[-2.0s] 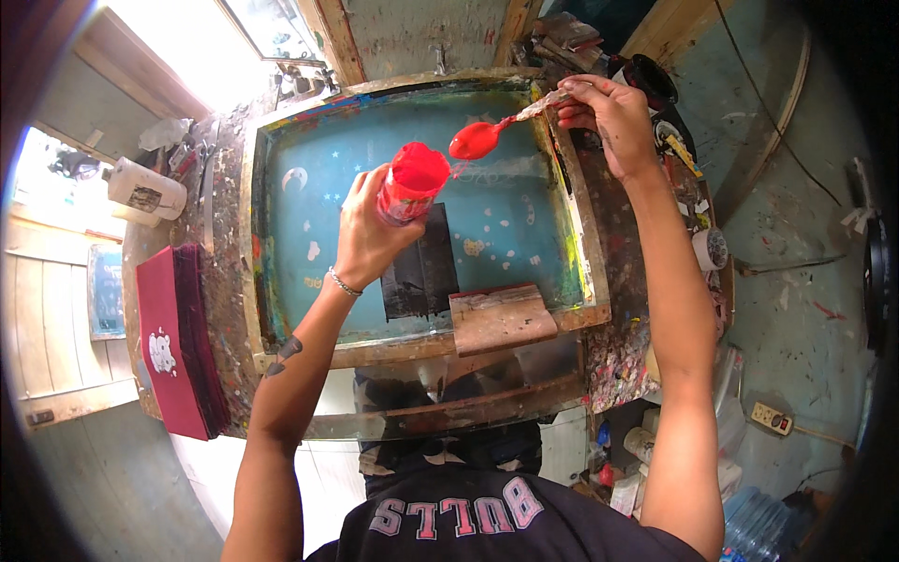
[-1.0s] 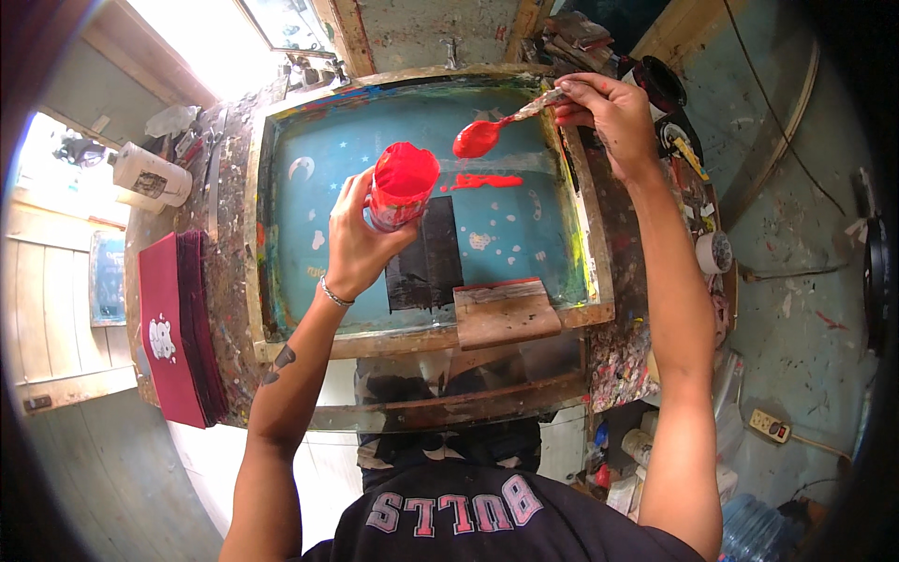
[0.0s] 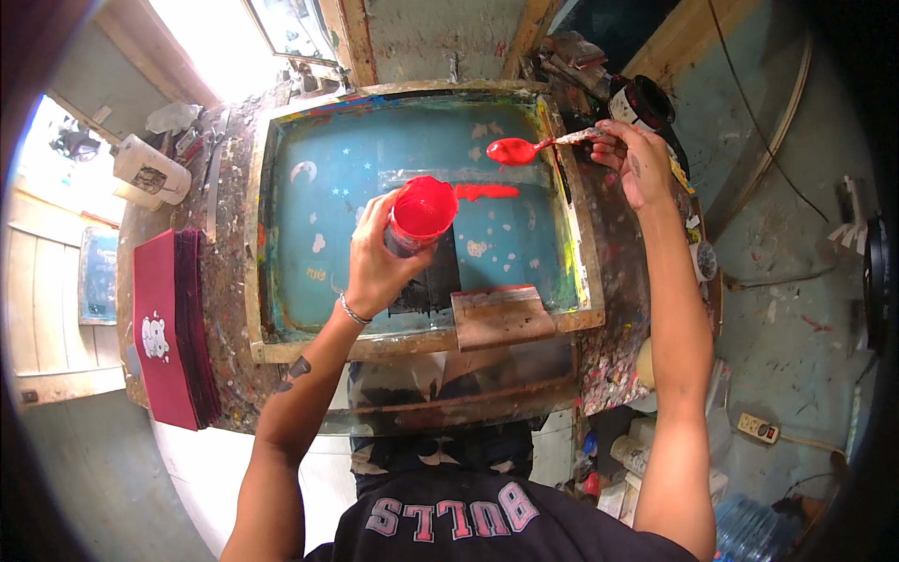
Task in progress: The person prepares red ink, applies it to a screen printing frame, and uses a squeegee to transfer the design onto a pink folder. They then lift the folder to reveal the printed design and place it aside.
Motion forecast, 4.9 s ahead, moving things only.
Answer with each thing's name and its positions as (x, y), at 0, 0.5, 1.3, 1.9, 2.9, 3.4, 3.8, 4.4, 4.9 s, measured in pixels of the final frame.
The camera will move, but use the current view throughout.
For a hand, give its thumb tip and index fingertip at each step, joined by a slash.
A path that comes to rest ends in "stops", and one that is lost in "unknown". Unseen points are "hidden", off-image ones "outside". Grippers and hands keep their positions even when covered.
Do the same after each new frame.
red ink cup: (420, 216) (425, 224) (333, 390) (334, 419) (343, 409) (344, 407) (349, 408) stops
ink-stained spoon: (548, 143) (483, 169) (323, 401) (316, 428) (327, 440) (327, 432) (342, 421) (351, 418) (355, 418)
left hand: (430, 244)/(411, 191) (438, 253)/(414, 198) (361, 402)/(317, 356) (370, 426)/(319, 392) (374, 418)/(323, 389) (376, 416)/(324, 388) (377, 414)/(325, 390) stops
right hand: (608, 123)/(598, 123) (541, 114)/(525, 118) (348, 404)/(328, 397) (347, 435)/(317, 433) (352, 444)/(325, 442) (342, 430)/(325, 429) (355, 417)/(345, 412) (365, 414)/(359, 408) (368, 410)/(363, 406)

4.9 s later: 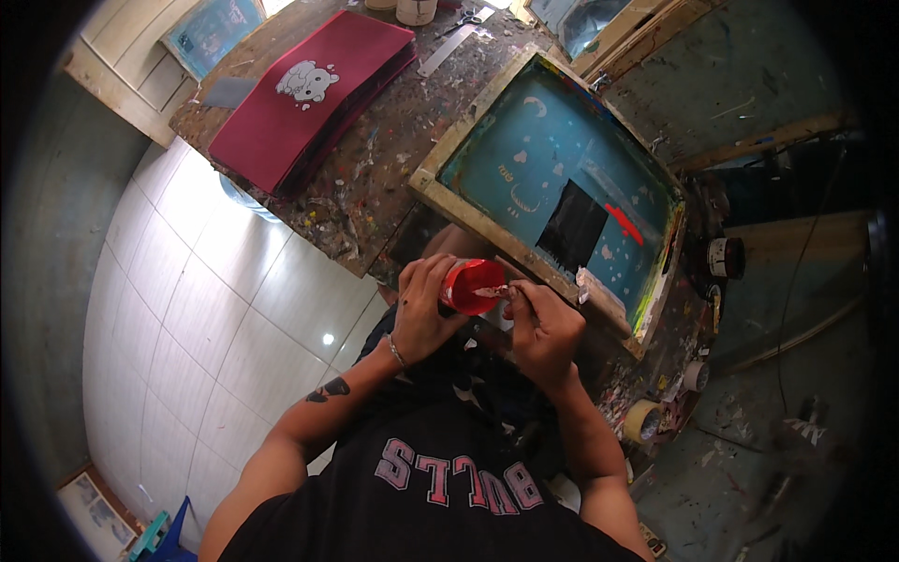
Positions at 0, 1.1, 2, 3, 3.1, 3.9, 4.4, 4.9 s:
red ink cup: (472, 287) (469, 288) (446, 277) (474, 27) (476, 30) (490, 37) stops
ink-stained spoon: (493, 292) (495, 290) (459, 270) (479, 18) (480, 21) hidden hidden hidden
wooden squeegee: (604, 299) (604, 299) (604, 299) (604, 299) (604, 299) (606, 306) (600, 287) (666, 243)
left hand: (465, 310)/(458, 258) (465, 310)/(456, 258) (451, 309)/(440, 257) (477, 54)/(454, 30) (478, 59)/(454, 32) (462, 95)/(459, 85) (506, 280)/(520, 247) (509, 278)/(516, 251)
right hand: (515, 293)/(514, 287) (518, 287)/(515, 279) (491, 301)/(537, 244) (627, 329)/(648, 307) (629, 327)/(648, 304) (605, 330)/(627, 308) (599, 305)/(608, 281) (664, 259)/(673, 242)

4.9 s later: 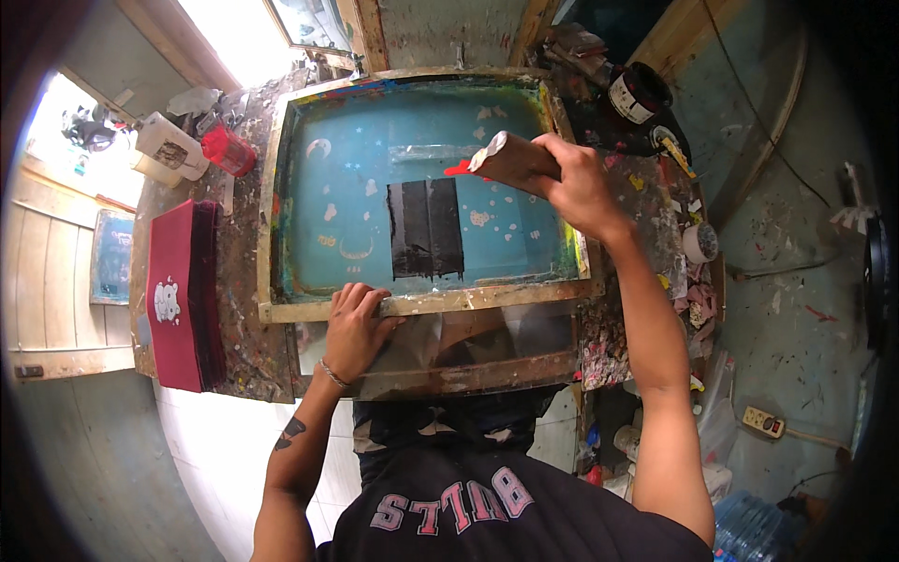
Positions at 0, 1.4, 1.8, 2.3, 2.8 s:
wooden squeegee: (514, 162) (476, 153) (472, 167) (489, 274) (498, 273)
left hand: (399, 321)/(386, 295) (396, 323)/(387, 296) (393, 324)/(387, 298) (393, 319)/(386, 294) (388, 311)/(372, 280)
right hand: (535, 175)/(530, 148) (501, 151)/(485, 139) (501, 166)/(486, 155) (515, 278)/(498, 259) (506, 287)/(511, 254)

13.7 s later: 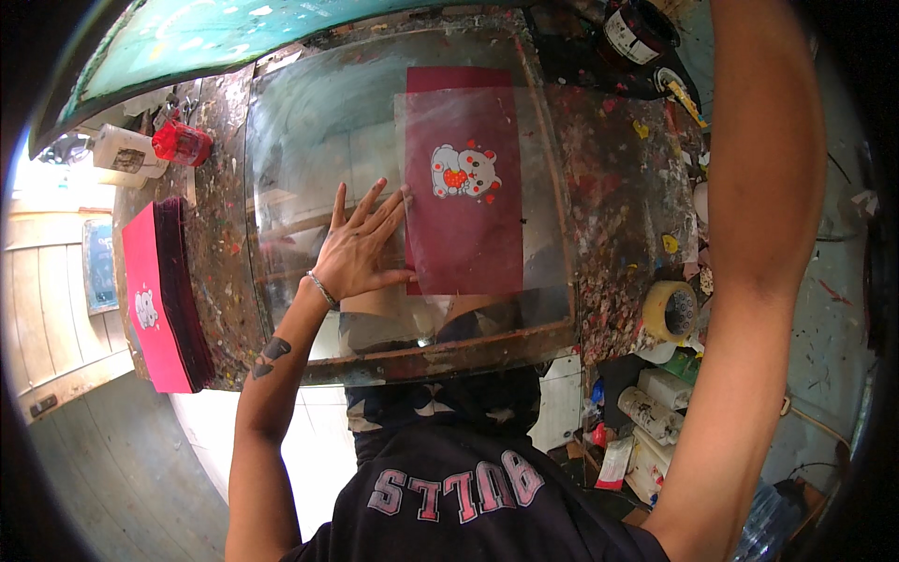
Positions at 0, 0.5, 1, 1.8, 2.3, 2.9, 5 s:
wooden squeegee: hidden hidden hidden (463, 197) (473, 215) (460, 186) hidden
wooden screen printing frame: hidden hidden hidden (392, 156) (390, 155) (387, 157) outside
pink folder with cartoon print: (464, 180) (464, 180) (464, 180) (464, 180) (464, 180) (464, 180) (243, 312)
clear plastic sheet: (458, 192) (458, 193) (626, 189) stops
left hand: (418, 281)/(404, 197) (416, 270)/(404, 195) (597, 189)/(568, 122) (390, 298)/(368, 276) (390, 301)/(371, 276) (388, 302)/(371, 279) (154, 343)/(153, 334)

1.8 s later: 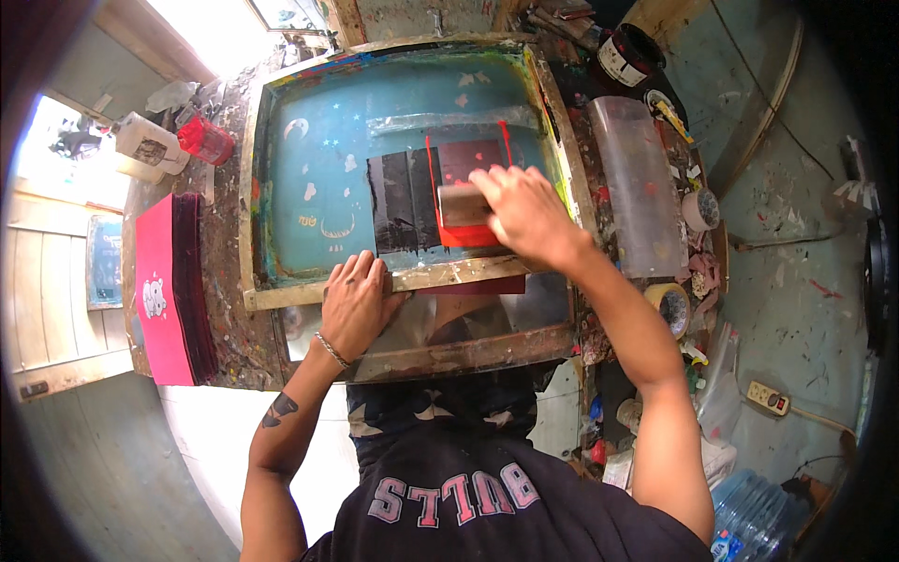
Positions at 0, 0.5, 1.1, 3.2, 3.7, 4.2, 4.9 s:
wooden squeegee: (472, 204) (481, 220) (469, 195) hidden hidden hidden (490, 249)
wooden screen printing frame: (407, 166) (405, 165) (402, 166) (326, 10) (321, 17) outside (382, 184)
pink folder with cartoon print: (478, 285) (478, 285) (478, 285) (252, 309) (179, 326) stops
clear plastic sheet: (636, 185) (636, 185) (636, 185) (636, 185) (636, 185) (512, 163) (655, 205)
left hand: (399, 298)/(380, 276) (399, 301)/(383, 277) (397, 302)/(383, 279) (160, 329)/(159, 321) (123, 354)/(115, 351) (581, 230)/(549, 198) (382, 286)/(367, 266)
right hand: (494, 209)/(483, 191) (507, 207)/(494, 198) (499, 191)/(481, 178) outside outside outside (482, 279)/(499, 237)

